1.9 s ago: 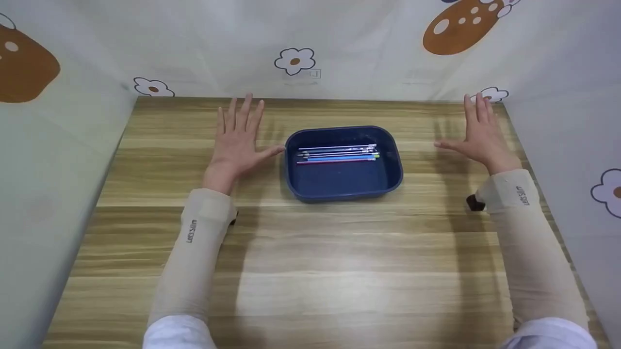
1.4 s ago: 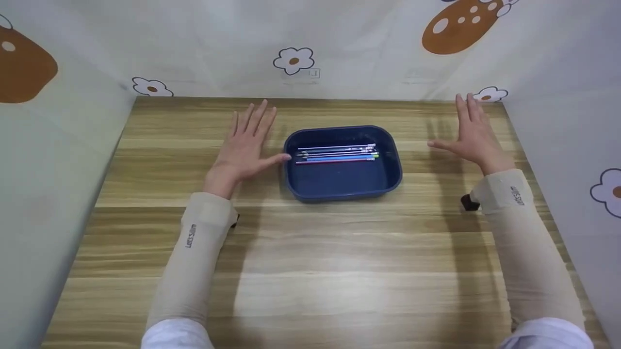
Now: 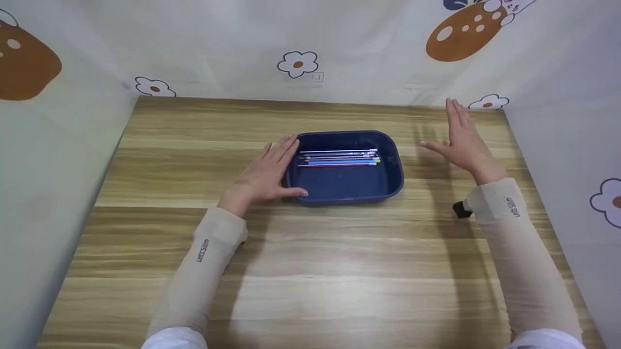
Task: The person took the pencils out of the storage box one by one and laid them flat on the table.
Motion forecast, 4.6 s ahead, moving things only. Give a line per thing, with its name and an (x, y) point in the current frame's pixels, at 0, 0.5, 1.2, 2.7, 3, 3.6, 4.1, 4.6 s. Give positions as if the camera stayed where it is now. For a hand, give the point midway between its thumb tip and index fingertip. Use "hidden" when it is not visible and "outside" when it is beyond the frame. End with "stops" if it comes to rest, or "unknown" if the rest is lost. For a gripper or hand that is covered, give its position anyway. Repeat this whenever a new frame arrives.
right hand: (431, 124) (413, 128) (387, 143) (348, 178) (343, 179) stops

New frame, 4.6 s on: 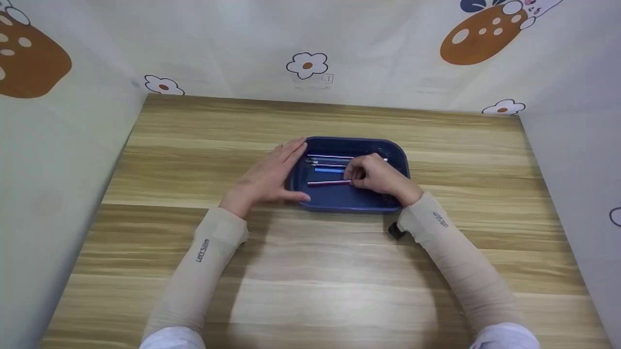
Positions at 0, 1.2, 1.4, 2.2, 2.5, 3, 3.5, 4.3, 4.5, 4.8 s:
red pencil: (347, 181) (353, 169) (355, 169) (384, 168) (404, 160) (426, 158) (444, 159) (453, 162) (451, 165) (448, 163)
right hand: (345, 183) (351, 172) (354, 171) (381, 169) (400, 164) (422, 163) (438, 163) (448, 166) stops

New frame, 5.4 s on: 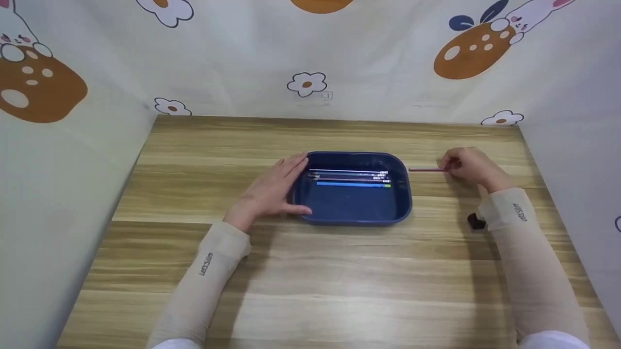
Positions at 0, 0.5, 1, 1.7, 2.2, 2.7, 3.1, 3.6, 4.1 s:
right hand: (445, 172) (442, 173) (434, 171) (416, 173) (408, 180) (391, 188) (379, 192) (366, 195) (357, 197)

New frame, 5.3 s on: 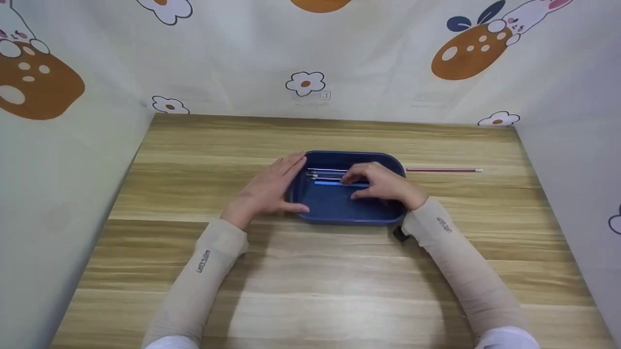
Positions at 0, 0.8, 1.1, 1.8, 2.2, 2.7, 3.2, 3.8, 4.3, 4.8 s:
light blue pencil: (351, 184) (355, 195) (355, 196) (356, 194) (362, 192) (376, 191) (398, 191) (422, 192) (441, 196) (458, 192)
right hand: (342, 193) (346, 198) (346, 199) (347, 197) (354, 196) (368, 195) (390, 196) (413, 198) (432, 200) (451, 197)

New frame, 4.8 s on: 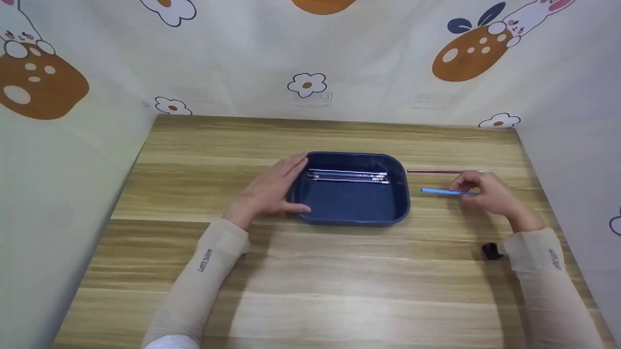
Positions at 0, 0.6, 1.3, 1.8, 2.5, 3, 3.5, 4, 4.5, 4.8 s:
light blue pencil: (459, 193) (451, 192) (445, 186) stops
right hand: (452, 198) (445, 195) (438, 189) (433, 189) (419, 186) (406, 187) (394, 187) (380, 189) (364, 190) (358, 190)

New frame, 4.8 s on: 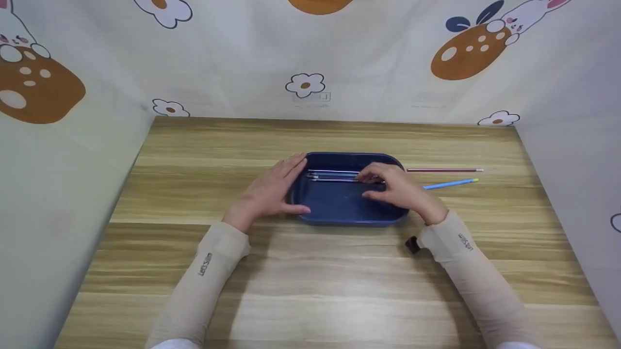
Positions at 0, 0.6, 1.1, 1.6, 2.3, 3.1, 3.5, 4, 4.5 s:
black pencil: (349, 180) (349, 180) (349, 180) (349, 181) (353, 196) (352, 200) (351, 201) (353, 196) (361, 191)
right hand: (357, 190) (348, 192) (346, 191) (346, 187) (350, 196) (349, 202) (348, 203) (350, 199) (357, 194)

